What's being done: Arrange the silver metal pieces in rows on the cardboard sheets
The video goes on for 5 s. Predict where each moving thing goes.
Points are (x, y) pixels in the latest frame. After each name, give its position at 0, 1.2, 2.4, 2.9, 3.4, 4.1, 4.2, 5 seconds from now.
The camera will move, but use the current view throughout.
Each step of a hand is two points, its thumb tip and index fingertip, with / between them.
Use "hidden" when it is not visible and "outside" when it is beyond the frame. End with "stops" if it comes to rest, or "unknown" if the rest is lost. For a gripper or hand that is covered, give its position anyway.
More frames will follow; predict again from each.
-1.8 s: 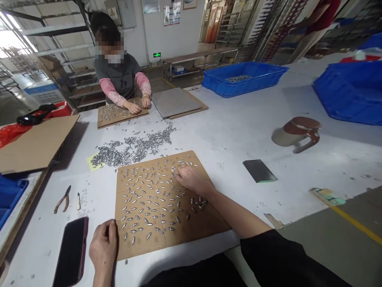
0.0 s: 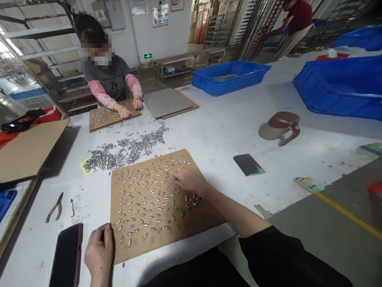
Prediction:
right hand: (176, 181)/(176, 181) (169, 172)/(170, 174) unknown

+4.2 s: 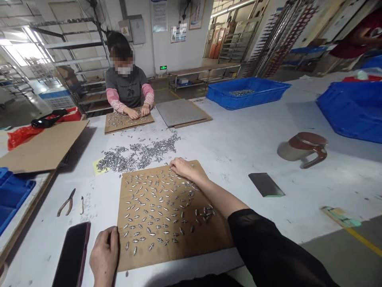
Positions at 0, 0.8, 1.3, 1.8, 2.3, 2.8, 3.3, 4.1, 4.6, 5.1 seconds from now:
right hand: (172, 168)/(173, 171) (169, 173)/(168, 175) (171, 169)/(173, 172) (174, 173)/(177, 177) (181, 169)/(183, 174) (182, 178)/(185, 181) (179, 175)/(182, 178) (185, 180)/(185, 184) (193, 188)/(193, 191) (193, 210)/(193, 212)

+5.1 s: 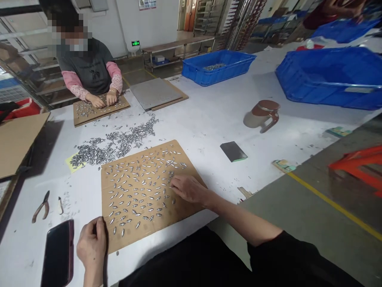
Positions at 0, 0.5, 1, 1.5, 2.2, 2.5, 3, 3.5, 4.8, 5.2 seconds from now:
right hand: (173, 187)/(174, 189) (179, 192)/(181, 193) (178, 198)/(178, 200) (173, 201)/(174, 203) (184, 189)/(185, 193) (176, 195)/(179, 200) (189, 191)/(187, 193) (191, 196)/(192, 199) (188, 185)/(188, 187) (190, 188)/(190, 190)

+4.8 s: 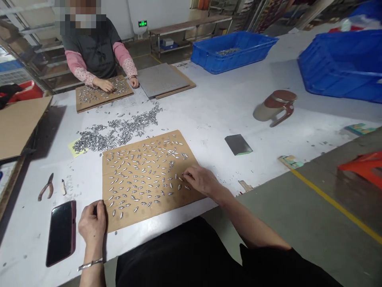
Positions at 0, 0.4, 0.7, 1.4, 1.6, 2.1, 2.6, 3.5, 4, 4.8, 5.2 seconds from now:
right hand: (187, 175)/(187, 177) (189, 178)/(189, 180) (189, 174)/(188, 176) (189, 163)/(189, 166) (184, 168)/(187, 172) (174, 160)/(173, 162) (177, 169)/(180, 173) (177, 156)/(178, 160) (179, 156)/(178, 159) (171, 158)/(171, 160) (169, 156)/(169, 159)

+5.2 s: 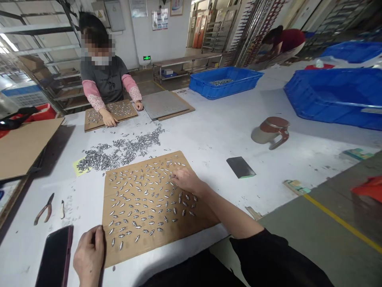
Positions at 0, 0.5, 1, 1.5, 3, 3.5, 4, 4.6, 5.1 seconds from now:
right hand: (173, 178)/(173, 180) (170, 177)/(171, 178) (182, 171)/(180, 174) (174, 164)/(175, 166) (170, 161)/(170, 163) (167, 165)/(168, 166) (183, 170)/(182, 173) (176, 170)/(176, 172) (173, 175)/(172, 178)

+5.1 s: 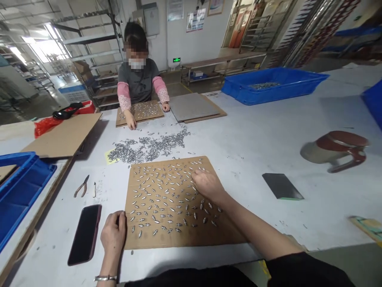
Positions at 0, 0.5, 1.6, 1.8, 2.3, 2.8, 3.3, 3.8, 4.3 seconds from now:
right hand: (195, 177)/(194, 180) (158, 171)/(158, 171) (171, 165)/(174, 168) (196, 161)/(198, 166) (210, 170)/(209, 168) (209, 169)/(208, 172) (205, 165)/(205, 168) (205, 163)/(203, 163) (213, 179)/(212, 182)

